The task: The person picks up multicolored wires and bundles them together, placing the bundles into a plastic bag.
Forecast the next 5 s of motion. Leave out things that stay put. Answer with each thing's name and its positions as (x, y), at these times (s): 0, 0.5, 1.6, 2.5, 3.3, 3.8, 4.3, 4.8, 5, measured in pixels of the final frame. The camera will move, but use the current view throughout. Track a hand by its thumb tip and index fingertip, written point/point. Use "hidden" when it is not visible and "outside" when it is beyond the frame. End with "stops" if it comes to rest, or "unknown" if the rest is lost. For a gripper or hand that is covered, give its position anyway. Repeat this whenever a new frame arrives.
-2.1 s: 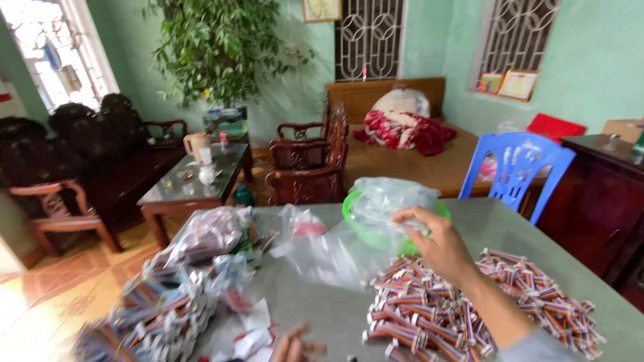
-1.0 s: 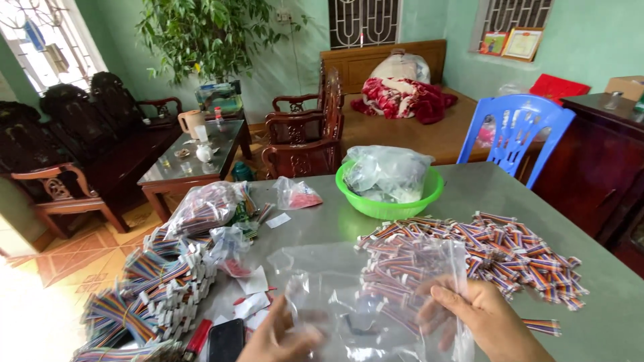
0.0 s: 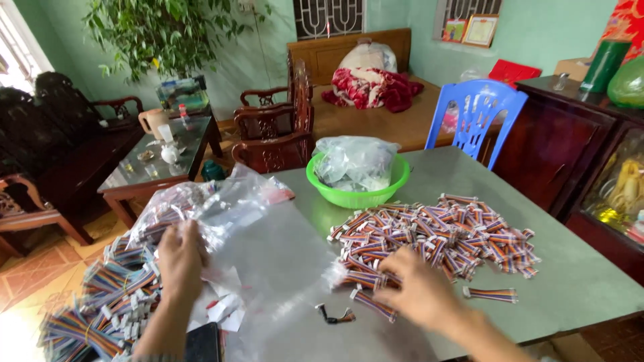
bundle of multicolored wires: hidden hidden hidden (324, 272) (320, 269) (310, 277) (313, 275) (318, 268) (310, 273)
left hand: (191, 221)/(195, 238) (349, 333)/(355, 325) (343, 309)/(339, 297) (338, 270)/(335, 278) (340, 262)/(346, 279) (322, 268)/(329, 275) (325, 269)/(333, 268) (336, 256)/(336, 271) (314, 255)/(325, 256)
right hand: (375, 297)/(382, 274) (362, 281)/(360, 273) (363, 272)/(363, 271) (384, 289)/(372, 242) (370, 256)/(368, 253) (360, 277)/(368, 235) (370, 243)/(381, 241) (338, 281)/(340, 271) (348, 256)/(339, 264)

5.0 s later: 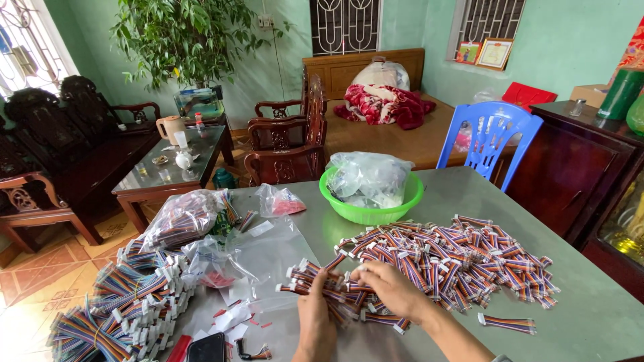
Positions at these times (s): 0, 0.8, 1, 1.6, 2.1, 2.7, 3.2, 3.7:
bundle of multicolored wires: (320, 288) (328, 308) (305, 298) (312, 296) (314, 297) (314, 292) (315, 295) (300, 306)
left hand: (325, 270)/(336, 271) (344, 310)/(343, 307) (326, 292)/(323, 301) (334, 297)/(332, 304) (339, 292)/(332, 280) (331, 276)/(327, 276) (330, 288)/(338, 297) (317, 291)/(318, 306)
right hand: (360, 273)/(350, 280) (314, 308)/(309, 278) (341, 288)/(340, 262) (375, 291)/(379, 282) (361, 264)/(369, 271) (356, 302)/(336, 299) (330, 286)/(324, 270) (356, 304)/(350, 287)

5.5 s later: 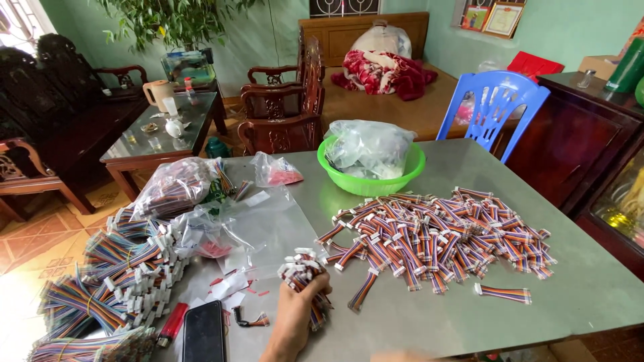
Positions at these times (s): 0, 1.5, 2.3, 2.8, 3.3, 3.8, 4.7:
bundle of multicolored wires: (305, 280) (305, 265) (306, 270) (307, 268) (304, 266) (306, 271) (305, 272)
left hand: (327, 276)/(324, 280) (326, 256)/(323, 249) (318, 259)/(325, 261) (322, 257)/(325, 264) (323, 254)/(322, 247) (320, 257)/(328, 255) (322, 261)/(318, 254)

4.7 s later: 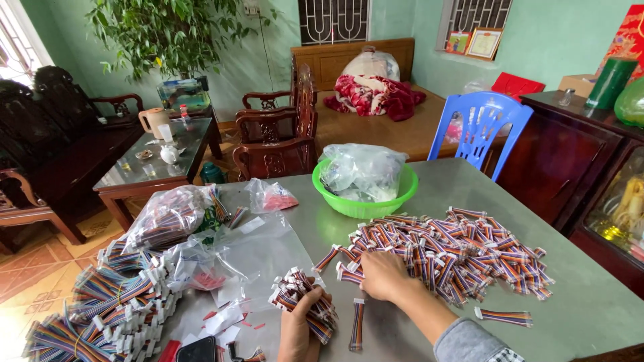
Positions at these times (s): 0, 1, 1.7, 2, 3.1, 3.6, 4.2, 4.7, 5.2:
left hand: (319, 289)/(315, 281) (319, 276)/(319, 272) (310, 286)/(311, 293) (311, 288)/(312, 294) (323, 294)/(325, 299) (323, 292)/(323, 298) (324, 291)/(325, 298) (322, 286)/(318, 277) (322, 284)/(320, 281)
right hand: (365, 288)/(370, 282) (322, 293)/(320, 288) (336, 321)/(367, 288) (364, 317)/(373, 309) (362, 270)/(378, 246) (371, 246)/(380, 242) (382, 213)/(384, 226) (339, 287)/(343, 295) (356, 278)/(348, 285)

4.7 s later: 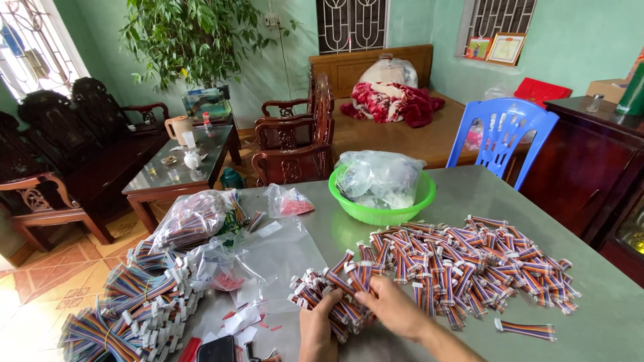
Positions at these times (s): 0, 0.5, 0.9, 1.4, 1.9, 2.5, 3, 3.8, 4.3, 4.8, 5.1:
clear plastic zip bag: (278, 263) (278, 263) (278, 263) (278, 263) (278, 263) (278, 263) (278, 263) (278, 263) (278, 263) (278, 263) (291, 262)
bundle of multicolored wires: (324, 300) (321, 297) (329, 297) (331, 301) (330, 297) (326, 295) (344, 304) (375, 309) (421, 314) (435, 325) (428, 332)
left hand: (340, 292)/(336, 283) (340, 289)/(339, 287) (356, 292)/(349, 286) (344, 287)/(344, 281) (349, 292)/(348, 282) (349, 290)/(347, 284) (365, 327)/(352, 291) (376, 331)/(345, 279) (391, 299)/(360, 274) (368, 297)/(368, 272) (282, 308)/(292, 287)
right hand: (357, 293)/(361, 301) (374, 285)/(366, 292) (359, 306)/(354, 296) (356, 294)/(350, 291) (351, 289)/(342, 278) (354, 304)/(354, 274) (339, 317)/(322, 276) (353, 326)/(349, 293) (406, 318)/(402, 316) (418, 335)/(417, 347) (409, 347)/outside

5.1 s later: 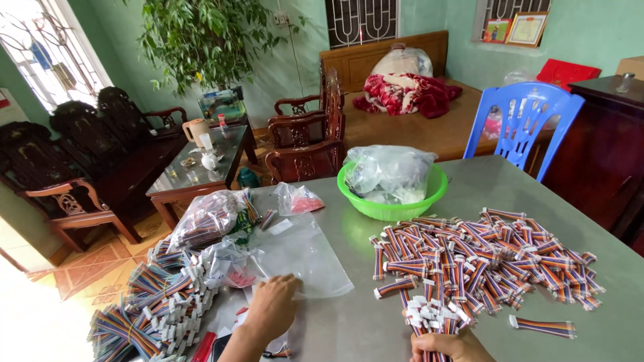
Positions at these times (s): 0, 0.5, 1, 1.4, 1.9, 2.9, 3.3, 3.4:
clear plastic zip bag: (297, 257) (309, 268) (329, 274) (342, 260) (364, 300) (379, 313) (376, 316) (387, 310)
bundle of multicolored wires: (436, 325) (418, 315) (380, 324) (392, 297) (364, 302) (359, 316) (374, 325) (377, 323)
left hand: (292, 301)/(301, 281) (318, 289)/(319, 297) (358, 308)/(356, 303) (366, 317)/(365, 308) (377, 346)/(357, 310) (387, 330)/(371, 312) (385, 326)/(383, 323) (394, 333)/(399, 318)
right hand: (417, 340)/(419, 355) (400, 328)/(398, 334) (365, 340)/(363, 330) (374, 278)/(372, 281) (365, 351)/(359, 284) (346, 309)/(341, 317) (368, 305)/(370, 305) (367, 301)/(375, 313)

